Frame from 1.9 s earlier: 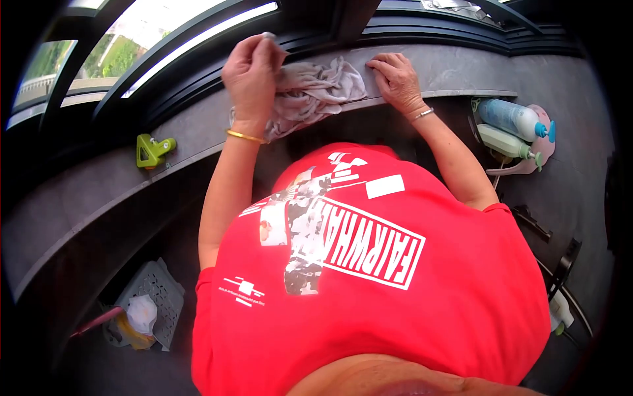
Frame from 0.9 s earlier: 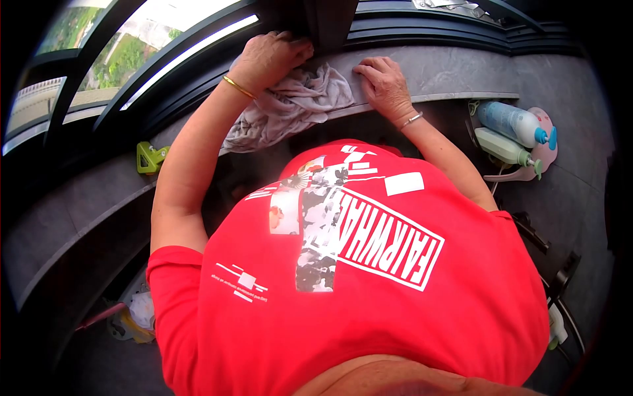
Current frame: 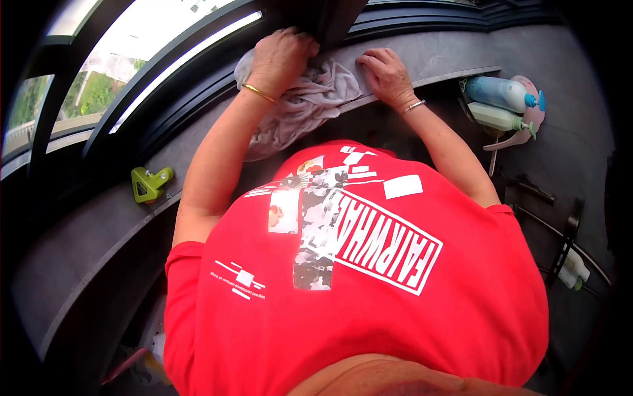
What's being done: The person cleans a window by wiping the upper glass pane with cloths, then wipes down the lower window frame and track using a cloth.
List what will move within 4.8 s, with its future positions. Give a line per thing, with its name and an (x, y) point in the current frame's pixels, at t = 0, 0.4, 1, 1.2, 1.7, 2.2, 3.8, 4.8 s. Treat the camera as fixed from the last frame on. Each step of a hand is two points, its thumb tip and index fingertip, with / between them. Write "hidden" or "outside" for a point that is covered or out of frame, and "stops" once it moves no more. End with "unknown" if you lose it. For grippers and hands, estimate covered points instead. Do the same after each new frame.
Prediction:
light grey cloth: (300, 99) (317, 96) (335, 76) (334, 74) (327, 87) (315, 91) (305, 99) (306, 94)
left hand: (314, 48)/(310, 45) (325, 52)/(316, 51) outside outside (341, 33)/(347, 12) (328, 53)/(330, 45) (315, 49)/(310, 37) (321, 61)/(330, 45)
right hand: (368, 70)/(361, 60) (382, 65)/(378, 54) (374, 62)/(372, 52) (373, 63)/(370, 52) (375, 62)/(372, 52) (373, 62)/(370, 53) (366, 62)/(364, 52) (372, 65)/(368, 54)

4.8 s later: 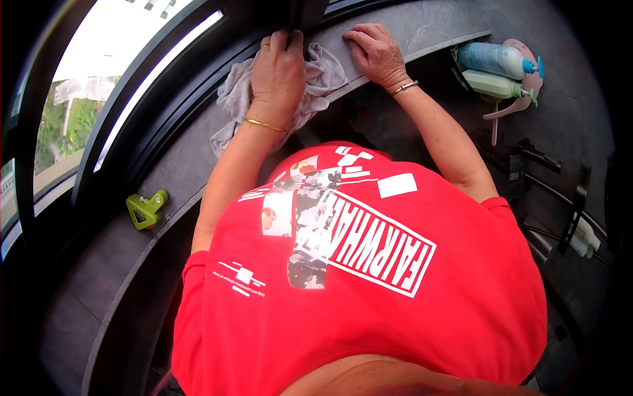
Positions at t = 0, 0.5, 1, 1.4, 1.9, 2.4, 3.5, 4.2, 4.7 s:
light grey cloth: (287, 94) (286, 93) (289, 93) (286, 96) (282, 97) (276, 101) (268, 100) (275, 96) (270, 92)
left hand: (295, 55)/(303, 36) (295, 57)/(300, 33) (281, 59)/(294, 34) (298, 64)/(287, 39) (268, 69)/(279, 43) (249, 78)/(254, 57) (248, 127)/(246, 103) (268, 72)/(264, 62) (289, 74)/(283, 45)

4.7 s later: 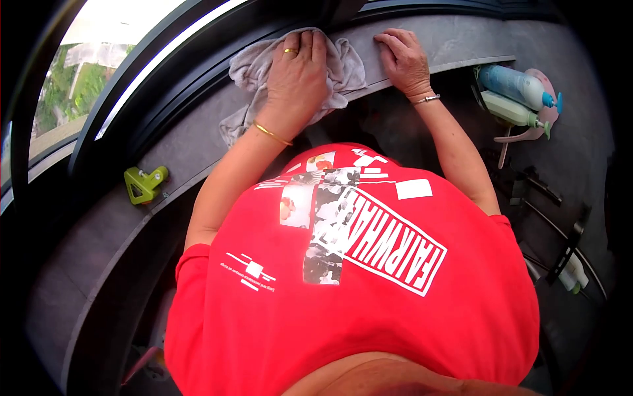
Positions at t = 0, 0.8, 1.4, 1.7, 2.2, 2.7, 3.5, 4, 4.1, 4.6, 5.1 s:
light grey cloth: (297, 81) (271, 102) (288, 84) (296, 67) (282, 77) (313, 69) (304, 56) (304, 60) (306, 61) (309, 65) (318, 61)
left hand: (320, 65)/(319, 35) (243, 95)/(234, 72) (312, 63)/(318, 40) (336, 54)/(353, 35) (323, 57)/(325, 52) (331, 53)/(337, 28) (340, 44)/(352, 24) (347, 47)/(358, 26) (350, 49)/(357, 30) (348, 62)/(357, 44) (329, 56)/(338, 39)
right hand: (385, 44)/(379, 36) (390, 44)/(384, 35) (395, 46)/(389, 37) (394, 45)/(389, 37) (379, 44)/(377, 35) (364, 59)/(351, 56) (381, 2)/(388, 2) (366, 11)/(384, 5) (368, 13)/(385, 4) (351, 25)/(348, 13) (357, 9)/outside

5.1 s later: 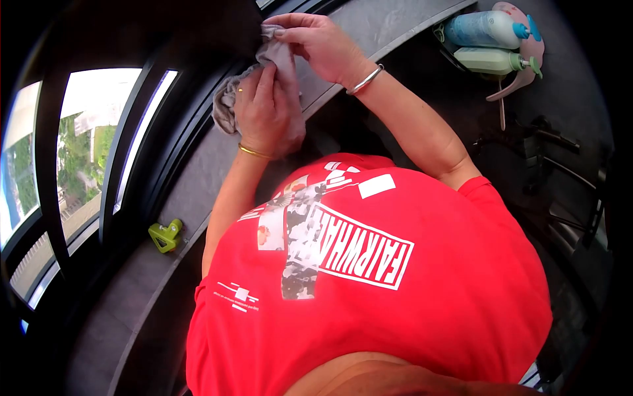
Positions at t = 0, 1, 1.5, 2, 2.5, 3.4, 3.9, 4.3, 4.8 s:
light grey cloth: (265, 91) (275, 89) (273, 96) (274, 91) (262, 99) (267, 81) (270, 88) (268, 86) (311, 44)
left hand: (275, 82)/(275, 65) (285, 77)/(285, 58) (277, 77)/(277, 67) (284, 81)/(286, 68) (286, 80)/(284, 70) (288, 85)/(287, 59) (290, 96)/(289, 70) (299, 111)/(286, 82) (334, 65)/(334, 40)
right hand: (276, 33)/(262, 28) (318, 31)/(301, 31) (316, 48)/(329, 49) (293, 36)/(298, 32) (275, 55)/(280, 45) (271, 30)/(267, 20) (292, 38)/(291, 34) (292, 51)/(287, 43) (340, 16)/(330, 7)

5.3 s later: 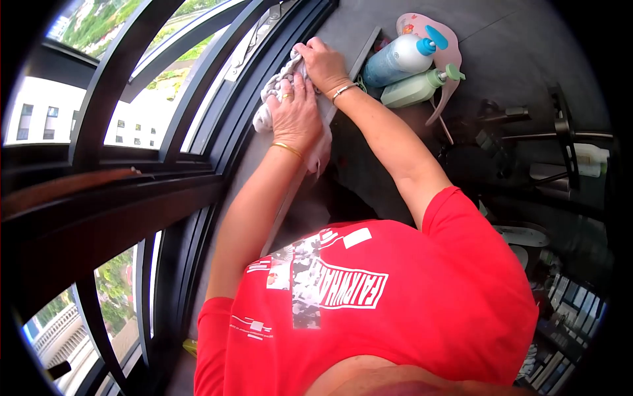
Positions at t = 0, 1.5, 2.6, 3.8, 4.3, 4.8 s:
light grey cloth: (292, 104) (306, 81) (304, 81) (304, 83) (304, 76) (306, 82)
left hand: (310, 103)/(305, 79) (330, 73)/(311, 39) (326, 72)/(304, 39) (322, 80)/(316, 52) stops
right hand: (304, 54)/(295, 48) (306, 38)/(305, 34) (304, 23)/(304, 25) (295, 31)/(295, 31) (319, 27)/(315, 25) (315, 27)/(312, 26)

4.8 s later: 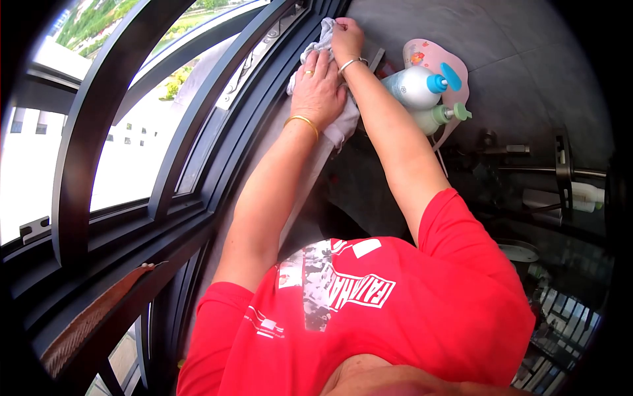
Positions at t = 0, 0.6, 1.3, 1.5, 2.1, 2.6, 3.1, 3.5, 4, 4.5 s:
light grey cloth: (323, 81) (325, 83) (327, 84) (326, 82) (325, 84) (322, 84) (323, 85) (322, 87) (322, 93) (326, 95)
right hand: (338, 22)/(335, 20) (329, 26)/(327, 24) (323, 21)/(327, 23) (323, 24)/(326, 26) (321, 16)/(321, 17) (318, 14)/(312, 11) (315, 20)/(313, 17) (321, 16)/(318, 13) (321, 18)/(320, 18) (313, 19)/(315, 27)

